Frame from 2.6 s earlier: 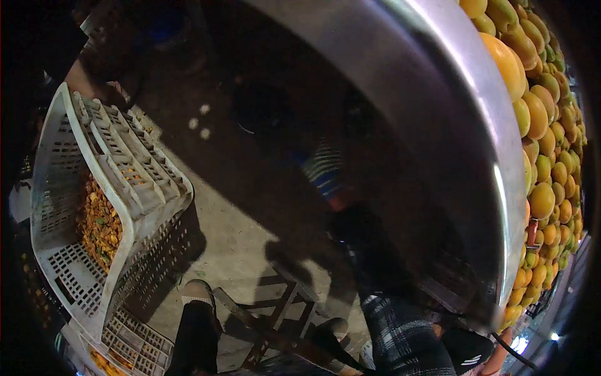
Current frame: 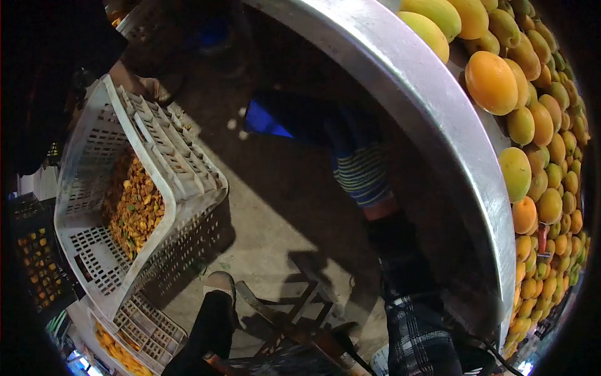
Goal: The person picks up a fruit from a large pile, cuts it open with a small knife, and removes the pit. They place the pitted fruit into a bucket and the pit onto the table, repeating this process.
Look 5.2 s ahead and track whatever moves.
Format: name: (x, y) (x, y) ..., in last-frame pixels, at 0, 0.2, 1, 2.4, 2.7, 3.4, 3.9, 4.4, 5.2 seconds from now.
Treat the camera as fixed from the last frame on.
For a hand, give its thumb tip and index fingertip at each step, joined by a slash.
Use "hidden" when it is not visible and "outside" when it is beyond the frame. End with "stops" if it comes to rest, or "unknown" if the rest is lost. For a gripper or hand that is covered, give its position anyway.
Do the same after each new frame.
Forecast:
wooden folding stool with woven seat: hidden (295, 370) (295, 370) outside hidden hidden hidden hidden (290, 370)

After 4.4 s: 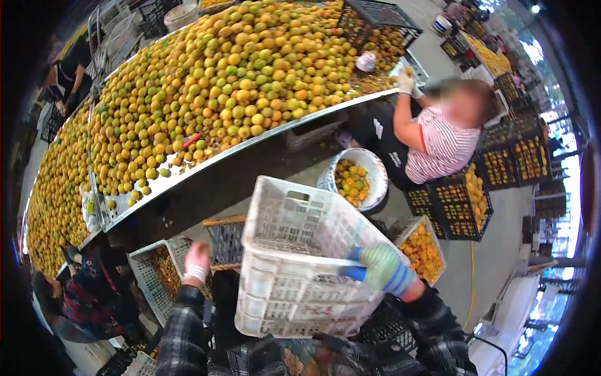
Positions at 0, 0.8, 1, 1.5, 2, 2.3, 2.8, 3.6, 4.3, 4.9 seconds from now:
wooden folding stool with woven seat: (226, 243) (239, 245) (244, 275) (258, 282) (259, 275) (258, 277) (251, 261) (263, 253) hidden hidden
empty white plastic crate: (315, 258) (231, 214) (232, 206) (234, 188) (227, 185) (225, 190) (225, 190) (238, 213) (227, 189) (226, 191)
left hand: (209, 252)/(207, 245) (245, 265)/(245, 264) (252, 290)/(252, 289) (260, 299)/(260, 297) (261, 270)/(256, 261) (257, 271)/(251, 267) (241, 258)/(240, 253) (262, 243)/(263, 244) (247, 225)/(245, 222) (264, 235)/(263, 233)
right hand: (341, 275)/(351, 264) (289, 241)/(295, 225) (282, 231)/(285, 215) (253, 216)/(254, 210) (238, 211)/(237, 205) (273, 231)/(274, 223) (245, 222)/(251, 220) (259, 182)/(262, 179) (252, 174)/(255, 170) (241, 203)/(240, 198)

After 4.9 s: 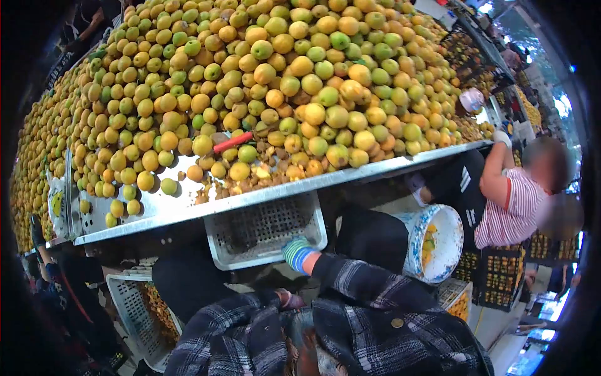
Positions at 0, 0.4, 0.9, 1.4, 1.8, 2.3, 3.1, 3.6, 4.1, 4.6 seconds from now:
red-handled curved knife: (240, 139) (240, 139) (240, 139) (240, 139) (240, 139) (240, 139) (240, 139) (234, 151) (261, 137) (312, 113)
brown spoiled apricot: (220, 138) (220, 138) (220, 138) hidden hidden hidden (437, 210) hidden hidden hidden
left hand: (310, 301)/(306, 294) (304, 305)/(299, 300) (282, 285)/(282, 284) (211, 153)/(214, 138) (213, 153)/(217, 143) (218, 162)/(216, 151) (333, 239)/(342, 200) (237, 168)/(225, 157) (257, 166)/(260, 155) (252, 159)/(249, 139)
right hand: (290, 258)/(288, 248) (282, 252)/(285, 252) (283, 258)/(290, 244) (304, 268)/(305, 253) (301, 259)/(305, 248) (293, 257)/(297, 246) (452, 236)/(458, 221) (428, 228)/(436, 214) (257, 163)/(266, 149) (309, 115)/(300, 123)

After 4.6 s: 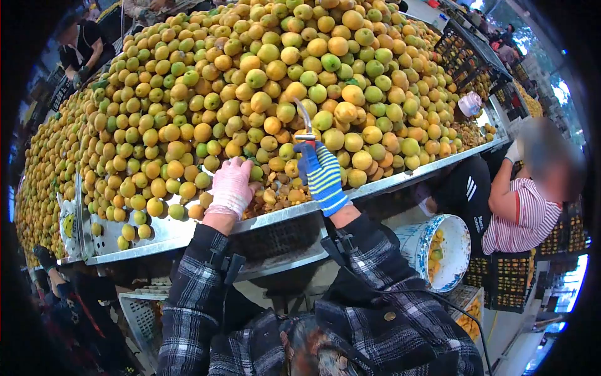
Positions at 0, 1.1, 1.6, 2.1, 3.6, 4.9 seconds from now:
red-handled curved knife: (307, 139) (299, 173) (468, 328) (455, 222) (249, 154) (257, 161)
left hand: (254, 186)/(250, 167) (258, 170)/(274, 175) (279, 193)/(300, 191) (241, 213)/(235, 210) (227, 156)/(239, 148) (227, 150)/(233, 134)
right hand: (303, 143)/(295, 150) (295, 204)/(303, 176) (468, 326)/(467, 331) (447, 233)/(450, 222) (249, 165)/(257, 164) (259, 171)/(264, 168)

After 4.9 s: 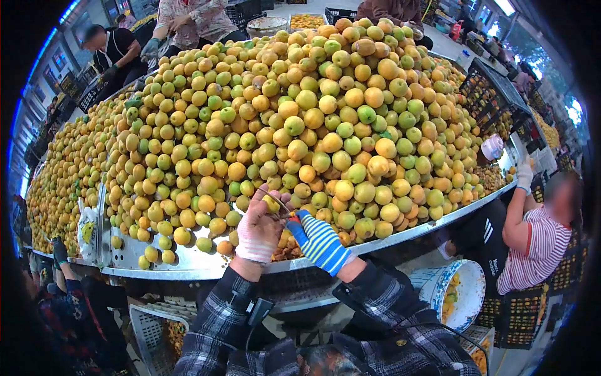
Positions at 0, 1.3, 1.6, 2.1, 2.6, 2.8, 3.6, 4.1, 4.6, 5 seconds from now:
red-handled curved knife: (290, 214) (295, 212) (295, 214) (294, 214) (297, 215) (293, 217) (306, 208) (309, 205) (312, 204) (355, 185)
yellow apricot: (271, 203) (280, 198) (277, 200) (280, 206) (280, 203) (276, 206) (296, 214) (288, 214) (282, 221) (311, 229)
left hand: (263, 204)/(269, 186) (269, 201)/(285, 191) (278, 203)/(285, 193) (285, 206)/(277, 192) (280, 202)/(285, 193) (278, 203)/(278, 192) (295, 217)/(297, 198) (281, 214)/(285, 189) (269, 203)/(283, 204) (290, 209)/(311, 222)
right hand: (292, 224)/(296, 220) (293, 223)/(304, 216) (293, 223)/(304, 219) (291, 226)/(294, 227) (295, 224)/(304, 219) (291, 227)/(302, 224) (297, 227)/(305, 205) (298, 215)/(311, 212) (296, 210)/(301, 208) (338, 180)/(337, 198)

